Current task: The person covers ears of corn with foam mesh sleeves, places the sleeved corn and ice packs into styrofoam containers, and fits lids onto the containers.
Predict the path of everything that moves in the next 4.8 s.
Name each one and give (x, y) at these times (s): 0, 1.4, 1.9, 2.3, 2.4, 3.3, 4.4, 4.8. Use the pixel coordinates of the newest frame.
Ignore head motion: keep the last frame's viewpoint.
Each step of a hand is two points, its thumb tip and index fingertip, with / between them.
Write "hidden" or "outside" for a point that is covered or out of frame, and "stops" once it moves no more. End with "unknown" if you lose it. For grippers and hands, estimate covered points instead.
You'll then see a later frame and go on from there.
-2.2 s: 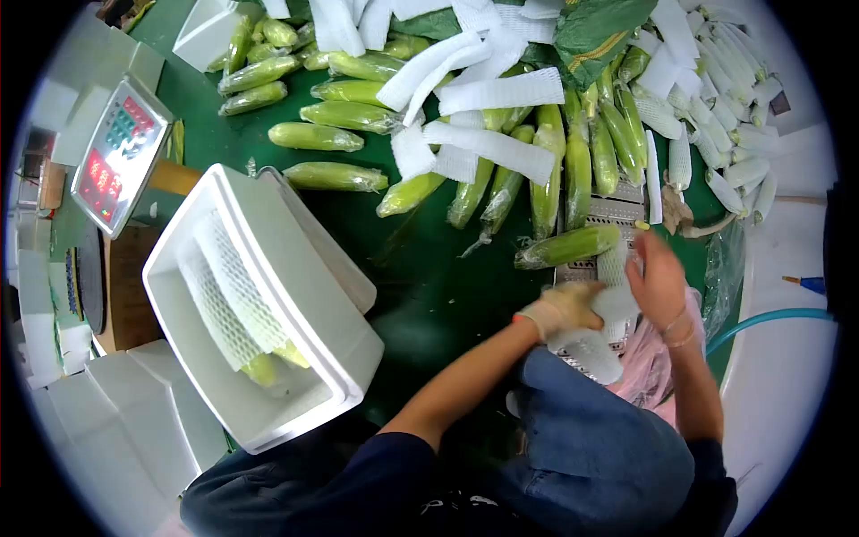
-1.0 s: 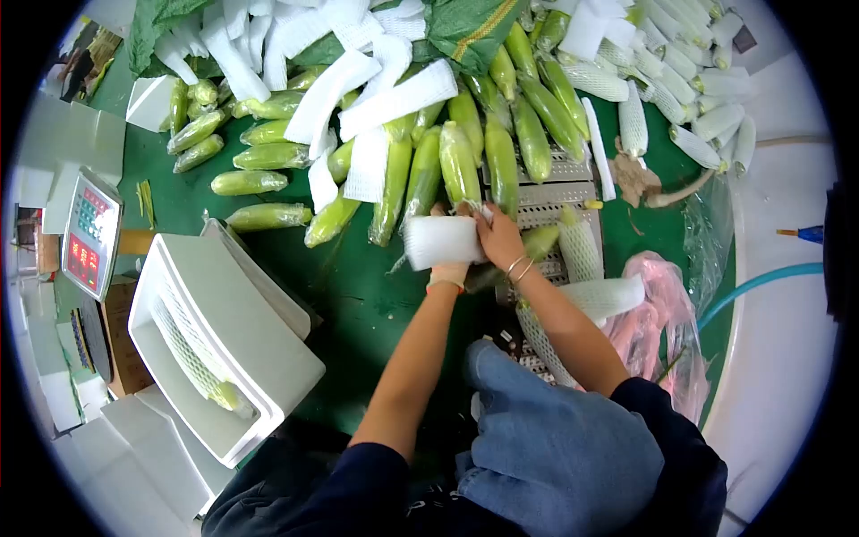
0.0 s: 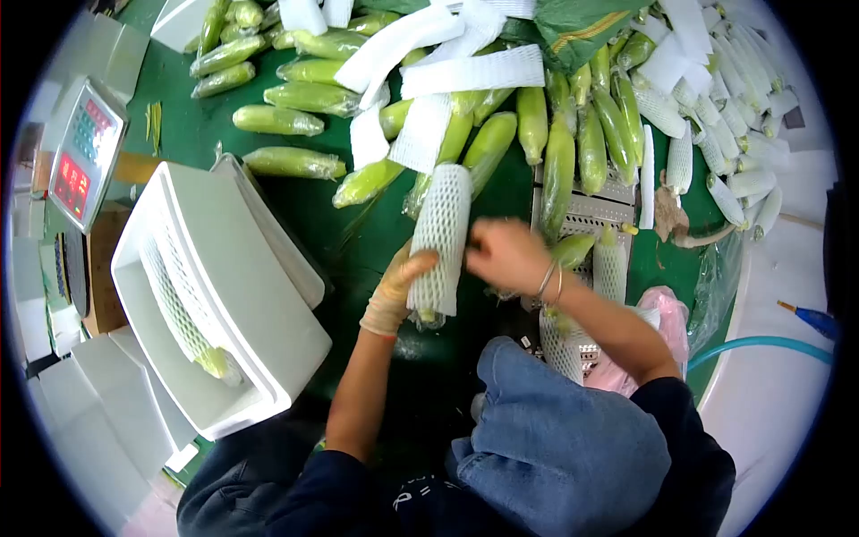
white foam mesh sleeve: (439, 239) (447, 331) stops
ear of corn: (439, 242) (447, 331) stops
white foam mesh sleeve: (472, 71) (416, 178) (408, 232) (408, 243) (399, 251) hidden (424, 263) (424, 263)
ear of corn: (450, 145) (450, 145) (407, 239) (408, 243) (399, 251) hidden (424, 263) (424, 263)
white foam mesh sleeve: (421, 132) (421, 132) (421, 132) (421, 132) (421, 132) (471, 274) (441, 166) (437, 201)
ear of corn: (487, 150) (487, 150) (487, 150) (487, 150) (487, 150) (487, 150) (441, 155) (437, 210)
left hand: (431, 259)/(447, 235) (434, 198)/(421, 196) (421, 236)/(415, 222) (410, 259)/(408, 231) (404, 268)/(397, 237) (508, 211)/(509, 211) (421, 164)/(415, 165) (431, 220)/(437, 198)
right hand: (471, 258)/(480, 246) (444, 200)/(459, 193) (438, 191)/(442, 204) (445, 246)/(448, 238) (446, 186)/(440, 170) (508, 234)/(501, 227) (452, 158)/(451, 172) (466, 195)/(469, 195)

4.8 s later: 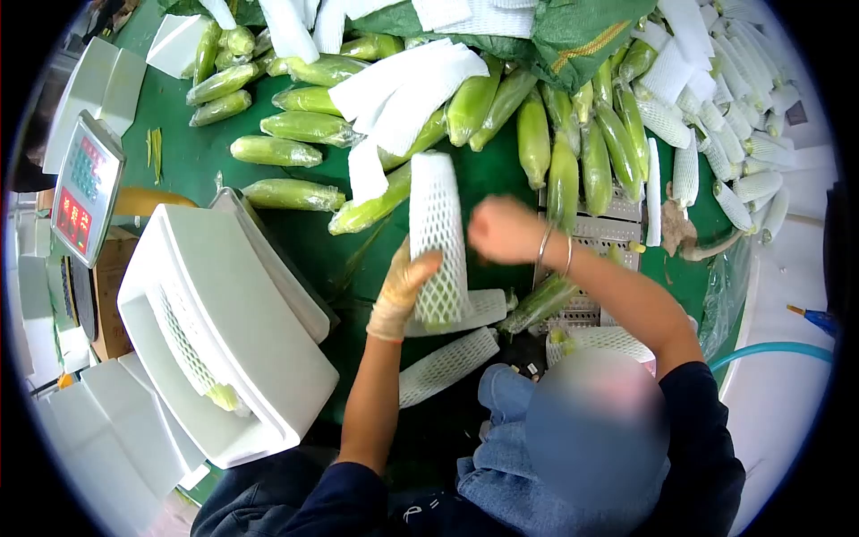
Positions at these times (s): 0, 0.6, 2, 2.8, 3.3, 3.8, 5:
white foam mesh sleeve: (438, 239) (525, 327) stops
ear of corn: (438, 248) (525, 327) stops
white foam mesh sleeve: (423, 97) (515, 304) (486, 254) (586, 280) (560, 276) stops
ear of corn: (562, 185) (562, 185) (507, 247) (583, 280) (560, 276) stops
white foam mesh sleeve: hidden (420, 78) (420, 78) (400, 76) (471, 220) (568, 119) (468, 215)
ear of corn: (472, 103) (472, 103) (472, 103) (472, 103) (472, 103) (472, 103) (477, 217)
left hand: (432, 259)/(439, 231) (533, 276)/(535, 256) (479, 212)/(515, 196) (582, 299)/(573, 259) (505, 223)/(506, 201) (502, 76)/(503, 83) (429, 183)/(432, 193)
right hand: (468, 228)/(471, 226) (550, 268)/(546, 255) (527, 201)/(519, 207) (436, 65)/(466, 45) (512, 174)/(514, 169) (509, 88)/(503, 91) (470, 182)/(468, 187)

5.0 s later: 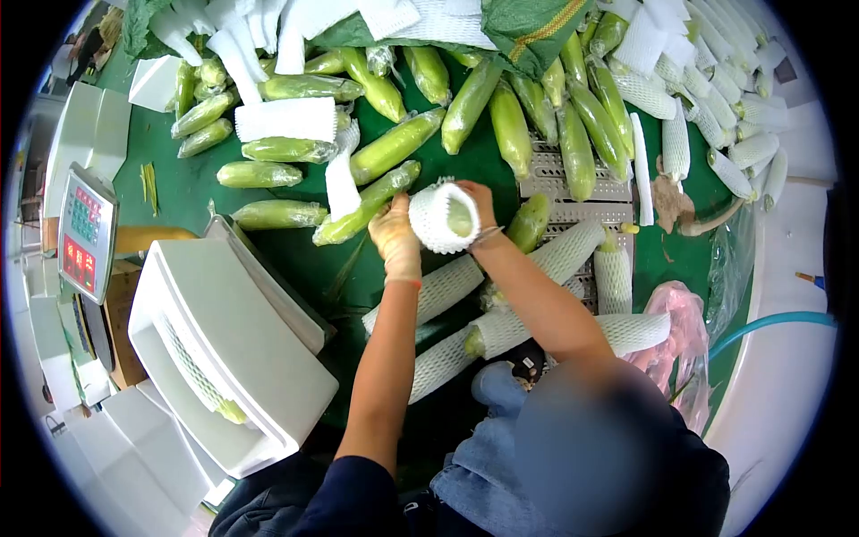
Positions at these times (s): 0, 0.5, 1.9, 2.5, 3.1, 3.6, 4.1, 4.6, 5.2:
white foam mesh sleeve: (443, 217) (420, 199) (452, 242) stops
ear of corn: (454, 217) (424, 209) (452, 242) stops
white foam mesh sleeve: hidden hidden (418, 55) (419, 234) (400, 73) (378, 142) (396, 124) (496, 295) (469, 299)
ear of corn: (427, 74) (427, 74) hidden (429, 131) (408, 87) (372, 132) (395, 124) (501, 274) (469, 298)
left hand: (403, 189)/(409, 198) (403, 206)/(433, 197) (421, 85)/(408, 73) (475, 196)/(465, 195) (386, 110)/(394, 115) (363, 159)/(356, 159) (380, 134)/(393, 127) (486, 325)/(483, 281) (329, 112)/(331, 100)
right hand: (445, 183)/(444, 188) (448, 196)/(455, 215) (455, 49)/(444, 56) (445, 172)/(455, 171) (434, 73)/(420, 75) (412, 146)/(413, 143) (454, 147)/(439, 127) (338, 116)/(330, 120) (363, 84)/(356, 83)

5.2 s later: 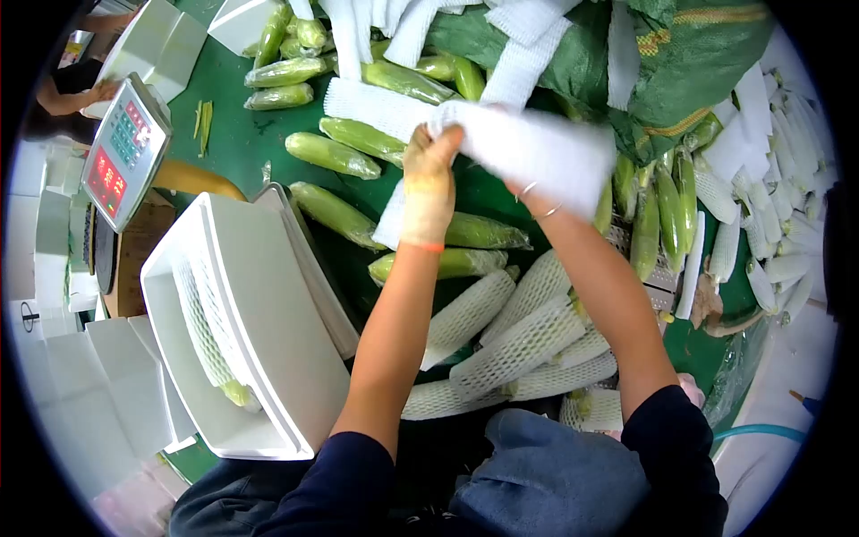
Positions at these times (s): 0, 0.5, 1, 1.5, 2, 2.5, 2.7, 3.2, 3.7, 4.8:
white foam mesh sleeve: (521, 345) (521, 345) (521, 345) (521, 345) (521, 345) (521, 340) (522, 336) (535, 326) (573, 431) hidden
ear of corn: (521, 345) (521, 345) (521, 345) (521, 345) (521, 345) (528, 336) (528, 332) (539, 323) (572, 433) hidden
white foam mesh sleeve: (526, 150) (455, 85) (472, 173) (476, 165) (542, 166) (406, 418) (348, 440) (180, 351) stops
ear of corn: (409, 83) (409, 83) (409, 83) (460, 173) (531, 182) (405, 432) (347, 452) (180, 357) stops
left hand: (453, 127)/(455, 113) (425, 86)/(390, 102) (459, 157)/(479, 166) (453, 173)/(433, 172) (523, 152)/(539, 162) (378, 466)/(421, 428) (332, 512)/(333, 445) (164, 389)/(126, 373) (154, 473)/(142, 463) (196, 444)/(195, 411)
right hand: (489, 109)/(479, 105) (430, 100)/(439, 100) (477, 170)/(484, 165) (481, 151)/(483, 156) (553, 194)/(536, 221) (492, 354)/(571, 348) (513, 345)/(575, 331) (528, 324)/(579, 317) (576, 452)/(566, 430) (284, 529)/(266, 499)

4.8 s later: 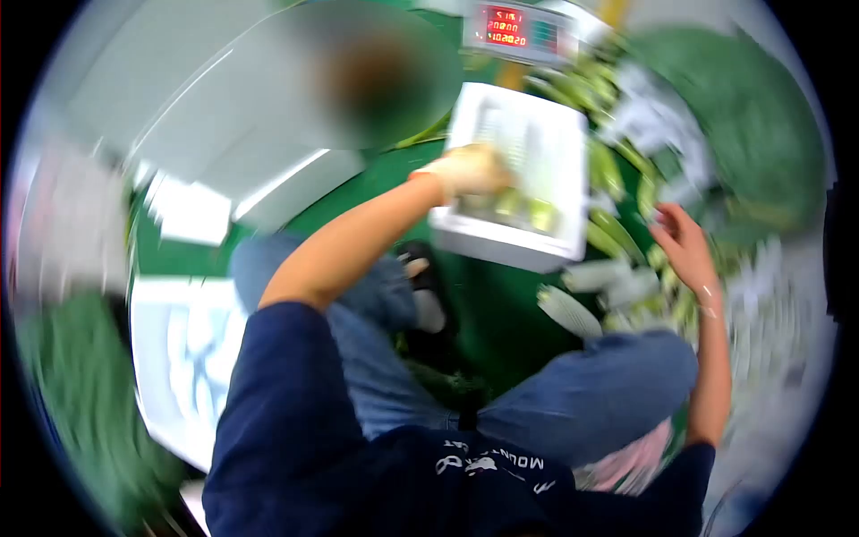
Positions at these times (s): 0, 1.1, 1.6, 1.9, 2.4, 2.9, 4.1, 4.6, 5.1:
white styrofoam box: (514, 175) (514, 175) (514, 175) (514, 175) (514, 175) (471, 201) (402, 92) stops
digital platform scale: (559, 200) (559, 200) (559, 200) (559, 200) (559, 200) (559, 200) (559, 200) (503, 188) (515, 182)
white ice pack: hidden (215, 329) (561, 181) (515, 212) (364, 93) stops
ear of corn: (567, 180) (567, 180) (567, 180) (567, 180) (567, 180) (567, 180) (567, 180) (567, 180) (564, 144)
left hand: (512, 187)/(503, 175) (189, 331)/(165, 292) (539, 209)/(572, 156) (521, 195)/(531, 163) (465, 193)/(452, 190) (392, 219)/(395, 205) (393, 80)/(389, 69) (471, 150)/(460, 162) (480, 144)/(471, 159)
right hand: (656, 231)/(660, 213) (658, 279)/(666, 267) (575, 139)/(553, 144) (550, 211)/(544, 178) (575, 182)/(599, 155) (545, 246)/(537, 243) (379, 118)/(400, 122) (555, 204)/(558, 223) (554, 171)/(560, 140)

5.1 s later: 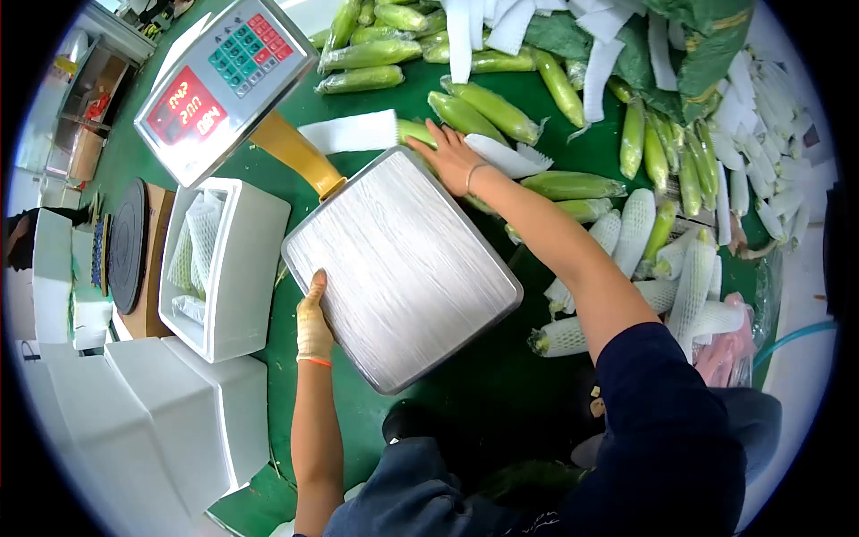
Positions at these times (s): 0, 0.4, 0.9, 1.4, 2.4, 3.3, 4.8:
digital platform scale: (401, 268) (401, 268) (402, 267) (362, 297) (362, 297) (404, 271) (463, 466)
ear of corn: (419, 134) (480, 133) (556, 146) (556, 146) (556, 146) (556, 146) hidden
ear of corn: (577, 212) (577, 212) (577, 212) (577, 212) (577, 212) (567, 221) (588, 242)
left hand: (320, 272)/(334, 278) (321, 270)/(333, 280) (302, 273)/(280, 272) (370, 409)/(302, 366) (291, 309)/(301, 300) (251, 130)/(250, 110) outside
right hand: (435, 177)/(409, 136) (489, 153)/(476, 104) (433, 225)/(435, 150) (332, 362)/(296, 264) (393, 147)/(396, 119) (529, 260)/(511, 229) (651, 299)/(676, 272)

